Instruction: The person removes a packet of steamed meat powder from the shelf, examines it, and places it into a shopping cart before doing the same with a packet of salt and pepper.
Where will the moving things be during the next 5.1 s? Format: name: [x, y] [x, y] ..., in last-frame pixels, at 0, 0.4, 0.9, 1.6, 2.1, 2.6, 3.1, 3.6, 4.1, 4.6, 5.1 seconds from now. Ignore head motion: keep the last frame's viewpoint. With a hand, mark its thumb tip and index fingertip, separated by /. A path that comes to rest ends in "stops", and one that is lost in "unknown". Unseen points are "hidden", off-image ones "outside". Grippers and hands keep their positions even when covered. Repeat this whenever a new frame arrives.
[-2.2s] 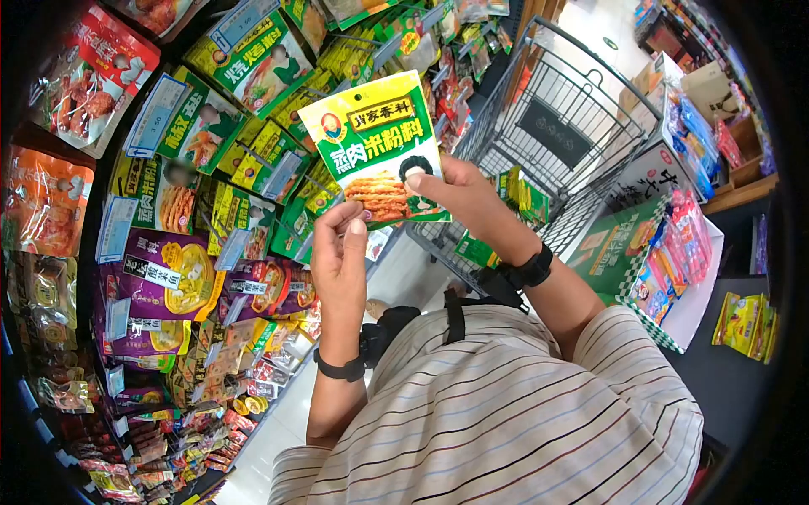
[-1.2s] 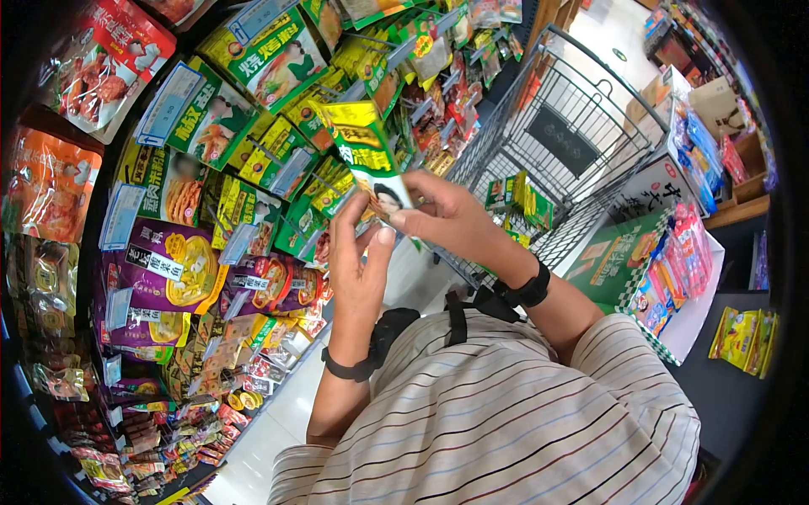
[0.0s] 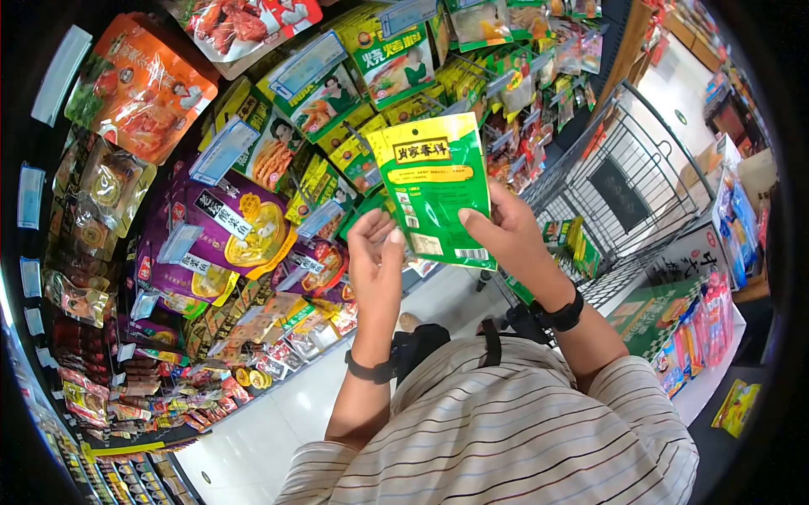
steamed meat powder packet: [436, 192] [358, 201] [344, 236] [305, 226] [277, 210] [264, 197] [262, 175] [264, 176] [261, 174] [263, 161] [257, 150]
blue price tag holder: [224, 150] [224, 150] [224, 150] [224, 150] [224, 150] [224, 154] [235, 155] [232, 154] [229, 153] [246, 156] [265, 75]
left hand: [396, 231]/[376, 212] [404, 261]/[373, 216] [315, 254]/[324, 230] [288, 250]/[287, 227] [252, 226]/[260, 214] [241, 209]/[254, 196] [240, 193]/[250, 180] [242, 192]/[252, 179] [242, 194]/[247, 179] [243, 180]/[249, 170] [248, 170]/[253, 175]
right hand: [462, 216]/[455, 198] [391, 266]/[390, 239] [394, 230]/[392, 216] [322, 194]/[324, 198] [267, 153]/[265, 125] [253, 149]/[255, 119] [258, 137]/[258, 123] [254, 134]/[255, 121] [259, 131]/[251, 125] [285, 143]/[284, 126] [399, 168]/[393, 164]

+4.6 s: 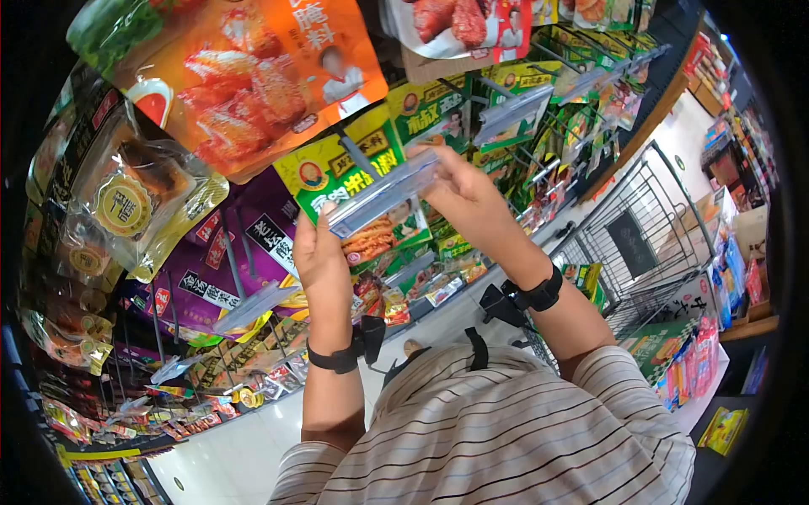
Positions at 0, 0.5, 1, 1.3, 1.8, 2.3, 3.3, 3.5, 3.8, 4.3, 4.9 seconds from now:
steamed meat powder packet: [354, 189] [328, 168] [352, 171] stops
blue price tag holder: [382, 194] [432, 90] stops
left hand: [327, 211]/[331, 197] [316, 192]/[317, 197] [385, 246]/[346, 227] [502, 274]/[495, 263] [552, 313]/[546, 309] [563, 319]/[558, 319] [558, 319]/[550, 319] [557, 321]/[551, 319] [555, 322]/[548, 321] stops
right hand: [423, 185]/[410, 158] [521, 232]/[508, 224] [620, 277]/[612, 276] [616, 298]/[610, 297] [588, 313]/[584, 315] [577, 311]/[575, 315] [586, 291]/[585, 288] [584, 290]/[586, 287] [587, 290]/[587, 287] [589, 285]/[588, 284] [588, 281]/[588, 280]

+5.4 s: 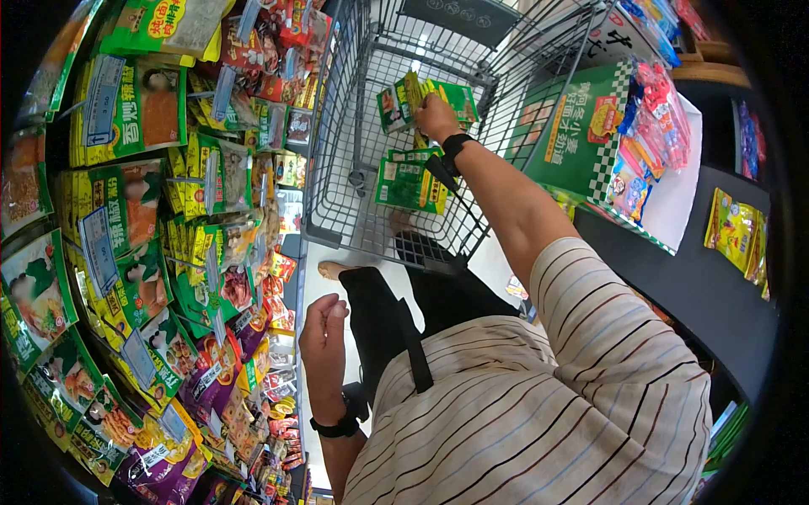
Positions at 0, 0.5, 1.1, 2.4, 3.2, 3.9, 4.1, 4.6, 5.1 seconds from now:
green salt and pepper packet: hidden hidden hidden [344, 134] [315, 316] [273, 273] [254, 281] [242, 349] [207, 396]
green salt and pepper packet: hidden hidden hidden hidden [328, 294] [351, 234] [380, 173] [358, 179] hidden
stack of green and yellow seasoning packets: [426, 105] [425, 103] [423, 103] [429, 135] stops
left hand: [339, 308]/[337, 299] [334, 308]/[334, 299] [333, 303]/[331, 295] [319, 320]/[312, 305] [307, 305]/[295, 295] [268, 298]/[291, 271] [234, 310]/[252, 288] [228, 387]/[235, 353] [205, 422]/[194, 393]
right hand: [415, 110]/[422, 107] [416, 108]/[418, 95] [406, 105]/[405, 105] [374, 153]/[355, 149] [361, 367]/[322, 271] [399, 200]/[398, 209] [420, 156]/[418, 163] [364, 161]/[353, 165] [242, 421]/[228, 405]

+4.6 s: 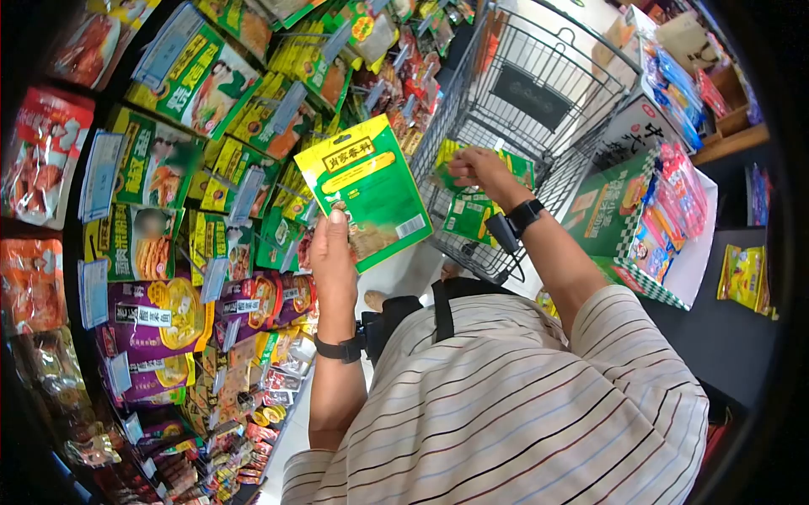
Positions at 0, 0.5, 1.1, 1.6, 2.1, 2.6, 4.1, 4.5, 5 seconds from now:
green salt and pepper packet: [364, 193] [337, 186] [295, 223] [311, 240] [309, 237] [306, 236] [258, 234] [251, 239] [188, 277]
left hand: [336, 213]/[349, 204] [295, 230]/[295, 218] [299, 253]/[305, 228] [287, 267]/[299, 241] [289, 278]/[300, 263] [289, 278]/[291, 265] [292, 294]/[276, 258] [208, 290]/[204, 266] [176, 299]/[177, 272]
right hand: [460, 151]/[451, 157] [372, 184]/[358, 186] [358, 264]/[335, 245] [368, 231]/[364, 230] [364, 229]/[364, 232] [360, 231]/[357, 234] [294, 279]/[276, 241] [273, 233]/[265, 235] [206, 262]/[205, 258]

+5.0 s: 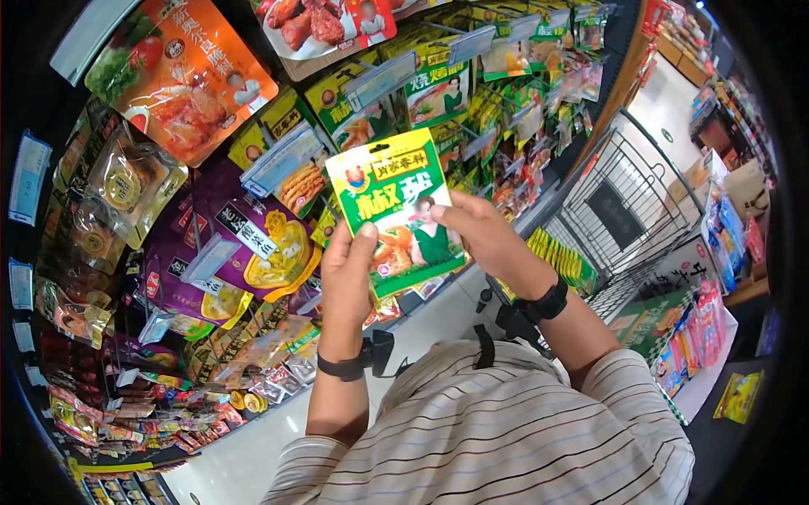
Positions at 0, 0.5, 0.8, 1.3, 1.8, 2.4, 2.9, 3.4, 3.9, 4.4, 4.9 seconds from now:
green salt and pepper packet: [397, 213] [370, 189] [365, 186] [383, 148] [384, 155] [388, 154] [372, 136] [358, 117] stops
blue price tag holder: [380, 81] [380, 81] [380, 81] [388, 81] [379, 64] [384, 65] [388, 73] [380, 79] stops
left hand: [370, 224]/[377, 205] [341, 202]/[348, 185] [339, 195]/[348, 183] [361, 166]/[369, 160] [363, 165]/[371, 163] [366, 163]/[373, 159] [353, 145]/[356, 139] [342, 119]/[328, 121] [357, 186]/[345, 173] [477, 268]/[473, 264] [489, 299]/[484, 299]
right hand: [435, 209]/[416, 208] [436, 129]/[425, 107] [422, 85]/[410, 74] [433, 73]/[410, 69] [429, 58]/[404, 41] [431, 59]/[408, 43] [435, 68]/[412, 51] [459, 129]/[436, 115] [574, 188]/[560, 182] [547, 250]/[543, 254] [521, 284]/[517, 288]

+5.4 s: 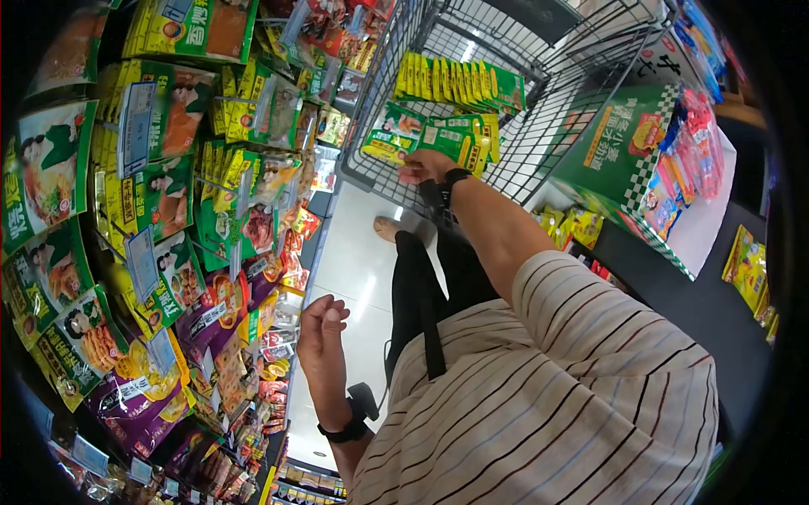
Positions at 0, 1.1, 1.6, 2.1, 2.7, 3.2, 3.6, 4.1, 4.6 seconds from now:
green salt and pepper packet: [393, 135] [247, 295] [231, 365] [202, 332] [179, 313] [148, 335] [153, 333] [132, 341] [128, 384]
left hand: [331, 310]/[330, 298] [231, 320]/[270, 277] [209, 397]/[218, 371] [177, 400]/[189, 351] [197, 383]/[187, 354] [234, 404]/[181, 366] [169, 393]/[157, 353] [165, 384]/[140, 342] [151, 418]/[132, 381]
right hand: [404, 156]/[403, 159] [344, 348]/[300, 329] [253, 403]/[216, 346] [223, 350]/[230, 342] [218, 346]/[211, 334] [217, 405]/[207, 379] [220, 412]/[197, 387] [179, 404]/[191, 394] [189, 448]/[159, 448]

